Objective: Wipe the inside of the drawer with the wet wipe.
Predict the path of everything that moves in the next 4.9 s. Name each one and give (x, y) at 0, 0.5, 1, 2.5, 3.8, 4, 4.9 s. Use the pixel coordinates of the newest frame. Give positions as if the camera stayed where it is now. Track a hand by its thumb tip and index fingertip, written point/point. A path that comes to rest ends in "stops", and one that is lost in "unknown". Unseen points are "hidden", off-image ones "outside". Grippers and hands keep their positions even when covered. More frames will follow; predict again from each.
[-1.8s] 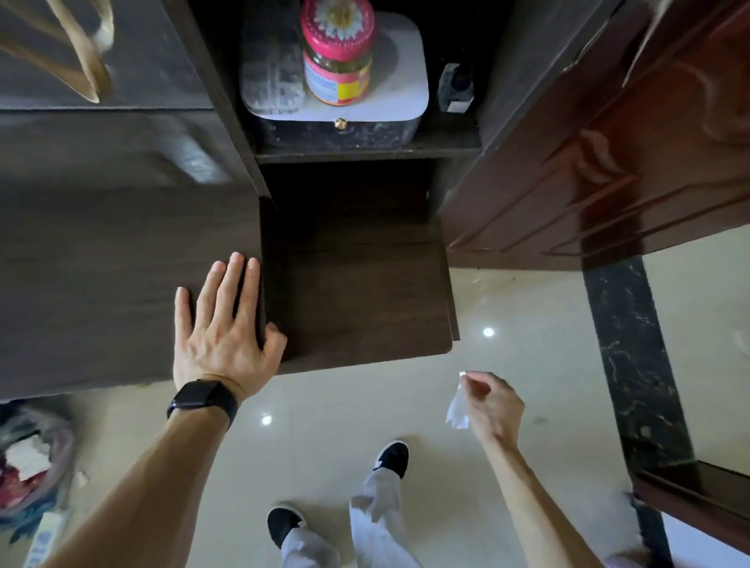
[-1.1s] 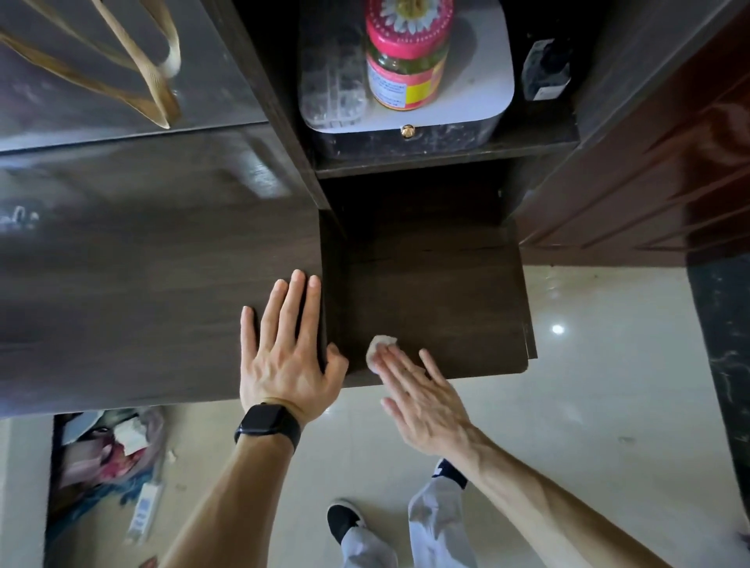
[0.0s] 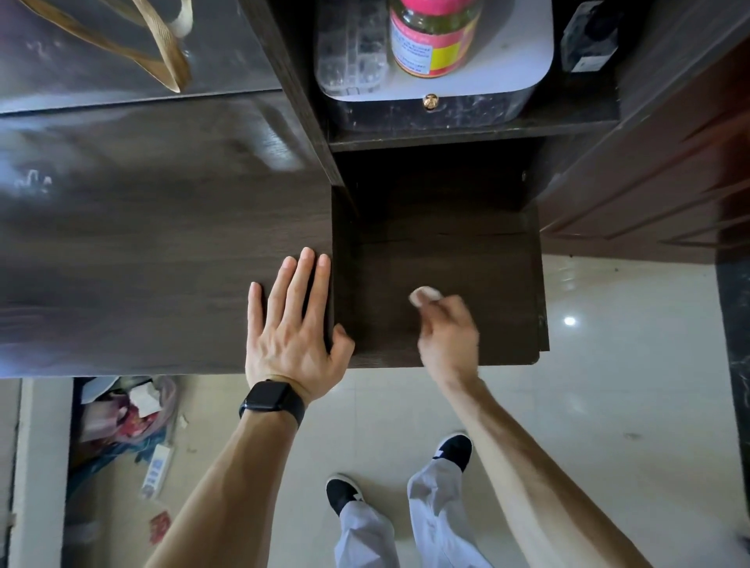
white wet wipe: (424, 295) (409, 217) (352, 225) (366, 358) (450, 253) (405, 357) (479, 320)
right hand: (427, 316)/(416, 298) (418, 231)/(413, 216) (361, 236)/(358, 226) (385, 363)/(369, 353) (468, 273)/(457, 257) (432, 366)/(410, 351) (494, 337)/(482, 319)

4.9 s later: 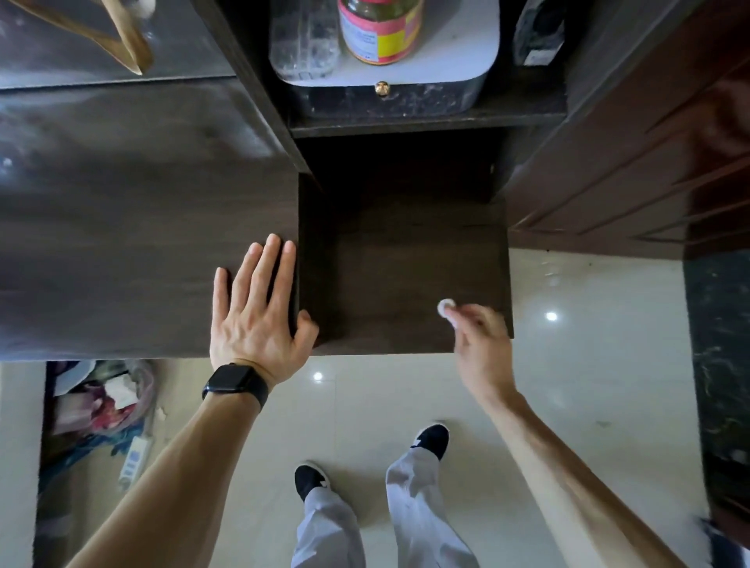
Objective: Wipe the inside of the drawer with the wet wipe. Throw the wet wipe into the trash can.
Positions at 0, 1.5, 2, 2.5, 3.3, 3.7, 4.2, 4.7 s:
white wet wipe: (446, 308) (256, 356) (313, 521) hidden outside outside hidden hidden
left hand: (302, 313)/(283, 243) (174, 324)/(178, 275) (179, 471)/(207, 389) outside outside outside outside unknown
right hand: (461, 325)/(449, 307) (252, 370)/(247, 359) (319, 547)/(307, 529) unknown

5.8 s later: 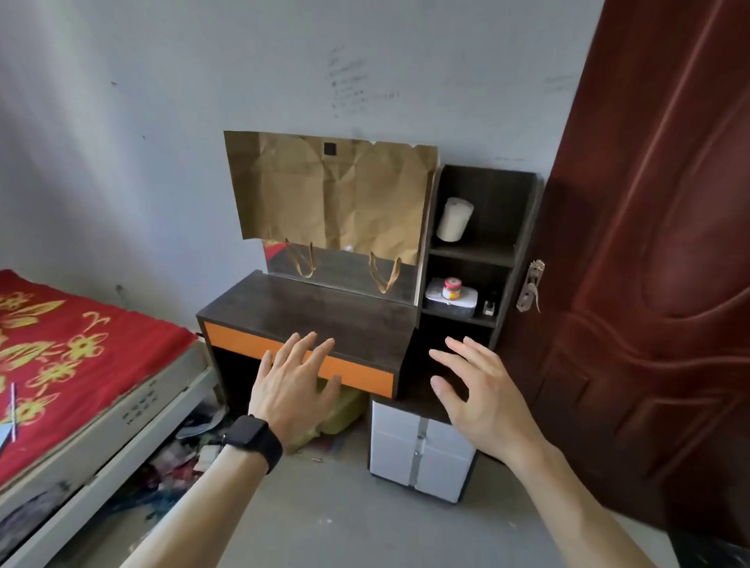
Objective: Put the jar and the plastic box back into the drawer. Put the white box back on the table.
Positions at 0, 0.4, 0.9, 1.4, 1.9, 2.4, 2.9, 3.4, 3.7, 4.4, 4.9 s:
glass jar with pink daisy lid: (452, 288) (452, 288) (452, 288) (452, 288) (455, 288) (475, 353) (452, 392) (446, 391) stops
clear plastic compartment box: (436, 288) (436, 288) (436, 288) (436, 288) (434, 288) (440, 328) (444, 375) stops
left hand: (338, 372)/(331, 334) (352, 309)/(346, 286) (392, 286)/(390, 277) (434, 286)/(431, 299) (433, 290)/(435, 299) (426, 327)/(423, 338) (432, 368)/(428, 377) (432, 368)/(422, 374) (433, 367)/(422, 369) (434, 272)/(425, 243) (438, 271)/(431, 242)
right hand: (437, 377)/(431, 348) (436, 310)/(435, 294) (435, 290)/(439, 281) (443, 292)/(464, 284) (446, 288)/(459, 285) (463, 351)/(479, 351) (443, 392)/(457, 389) (437, 391)/(451, 386) (436, 391)/(451, 386) (468, 301)/(472, 310) (467, 303)/(474, 304)

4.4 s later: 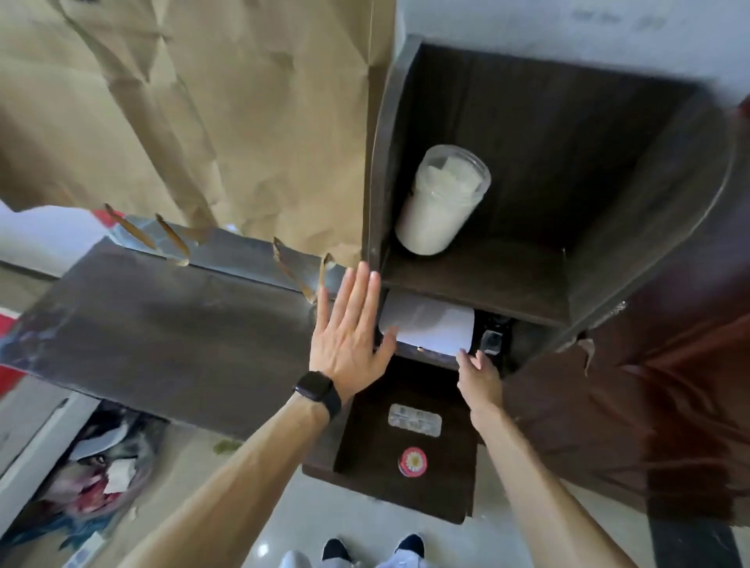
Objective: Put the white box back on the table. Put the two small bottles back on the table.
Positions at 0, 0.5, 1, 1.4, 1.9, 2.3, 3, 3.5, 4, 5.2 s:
white box with gold clasp: (427, 324) (434, 331) (372, 421) (233, 354) (209, 296) stops
small clear square bottle with black cap: (491, 342) (491, 342) (491, 342) (491, 342) (491, 342) (491, 342) (491, 342) (489, 350) (502, 419) (324, 379)
small black bottle with round cap: (496, 325) (496, 325) (496, 325) (496, 325) (496, 325) (496, 325) (496, 325) (496, 325) (493, 341) (282, 349)
left hand: (391, 328)/(368, 270) (401, 322)/(383, 266) (332, 424)/(329, 411) (197, 355)/(199, 348) (174, 288)/(181, 286) (176, 293)/(178, 300) (394, 391)/(405, 361) (413, 393)/(420, 347) (489, 359)/(470, 322) (294, 365)/(287, 342)
right hand: (459, 348)/(464, 352) (456, 351)/(469, 351) (401, 450)/(416, 436) (280, 381)/(309, 371) (276, 388)/(303, 352) (279, 387)/(302, 357) (457, 380)/(482, 363) (472, 354)/(495, 343) (497, 416)/(508, 408) (320, 382)/(326, 368)

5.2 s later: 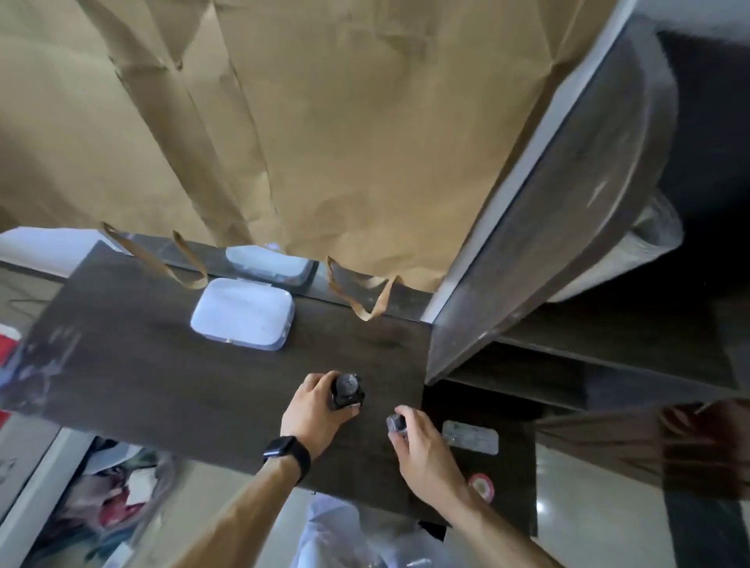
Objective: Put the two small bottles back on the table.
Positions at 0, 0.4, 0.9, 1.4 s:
small clear square bottle with black cap: (397, 423) (386, 357) (389, 354) (399, 336)
small black bottle with round cap: (346, 390) (344, 351) (346, 349) (368, 325)
left hand: (360, 408)/(346, 378) (352, 366)/(342, 337) (330, 386)/(330, 352) (352, 378)/(368, 330)
right hand: (394, 429)/(396, 408) (378, 364)/(389, 350) (380, 394)/(396, 362) (376, 378)/(399, 342)

